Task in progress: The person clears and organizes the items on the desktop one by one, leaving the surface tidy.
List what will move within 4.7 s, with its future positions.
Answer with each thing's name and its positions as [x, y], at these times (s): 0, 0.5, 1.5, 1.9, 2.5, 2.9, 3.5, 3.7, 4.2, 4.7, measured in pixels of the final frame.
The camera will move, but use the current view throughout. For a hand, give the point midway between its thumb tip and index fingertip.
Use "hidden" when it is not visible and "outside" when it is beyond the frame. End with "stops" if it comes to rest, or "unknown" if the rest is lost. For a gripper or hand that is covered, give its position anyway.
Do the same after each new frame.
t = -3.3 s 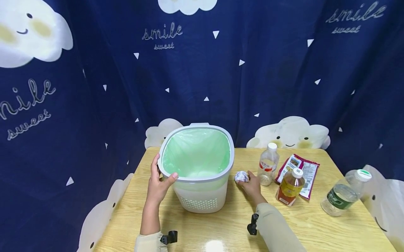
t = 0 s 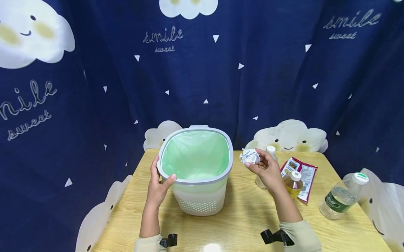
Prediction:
crumpled white paper ball: [250, 157] [245, 143] [225, 131] [219, 134] [210, 132] [203, 135] [196, 134] [195, 135] hidden hidden
right hand: [252, 157] [248, 143] [227, 131] [220, 135] [211, 133] [204, 135] [198, 136] [198, 135] [204, 135] [213, 142]

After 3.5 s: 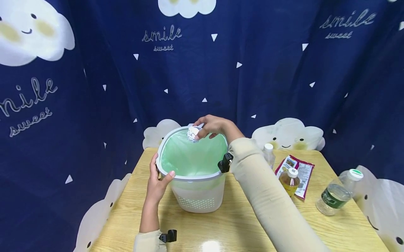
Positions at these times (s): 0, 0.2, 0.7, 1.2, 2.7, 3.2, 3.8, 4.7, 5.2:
right hand: [196, 134] [196, 133] [203, 133] [211, 140] [255, 152] [271, 157] [288, 161] [301, 170] [301, 178]

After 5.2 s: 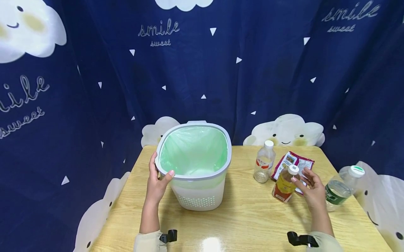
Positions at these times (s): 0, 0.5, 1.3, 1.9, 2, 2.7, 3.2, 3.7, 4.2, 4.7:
tea bottle with yellow and red label: [287, 184] [287, 184] [286, 184] [285, 183] [285, 182] [283, 177] [277, 167] [273, 158] [270, 149] [267, 138]
right hand: [301, 175] [295, 176] [292, 177] [290, 176] [290, 175] [289, 168] [282, 158] [278, 147] [276, 140] [272, 129]

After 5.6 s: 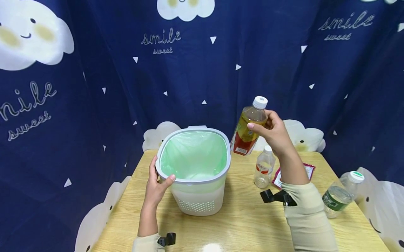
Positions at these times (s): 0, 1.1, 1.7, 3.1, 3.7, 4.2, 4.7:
tea bottle with yellow and red label: [249, 127] [220, 123] [205, 127] [202, 164] stops
right hand: [255, 120] [225, 114] [207, 118] [196, 127] [212, 130] [225, 137] [239, 141]

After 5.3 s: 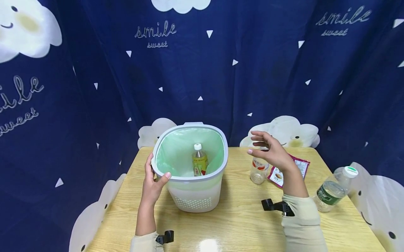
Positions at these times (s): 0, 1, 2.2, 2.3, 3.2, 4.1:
right hand: [251, 142] [270, 147] [267, 156] [267, 156] [269, 155] [265, 144]

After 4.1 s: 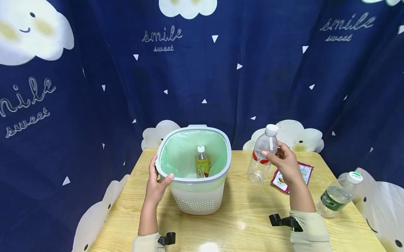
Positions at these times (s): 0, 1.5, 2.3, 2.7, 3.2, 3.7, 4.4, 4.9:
clear bottle with red and white label: [263, 155] [250, 121] [227, 114] [213, 116] [201, 124] [193, 132] [189, 168] [189, 168]
right hand: [269, 147] [255, 112] [231, 105] [217, 108] [204, 116] [195, 125] [208, 124] [225, 127]

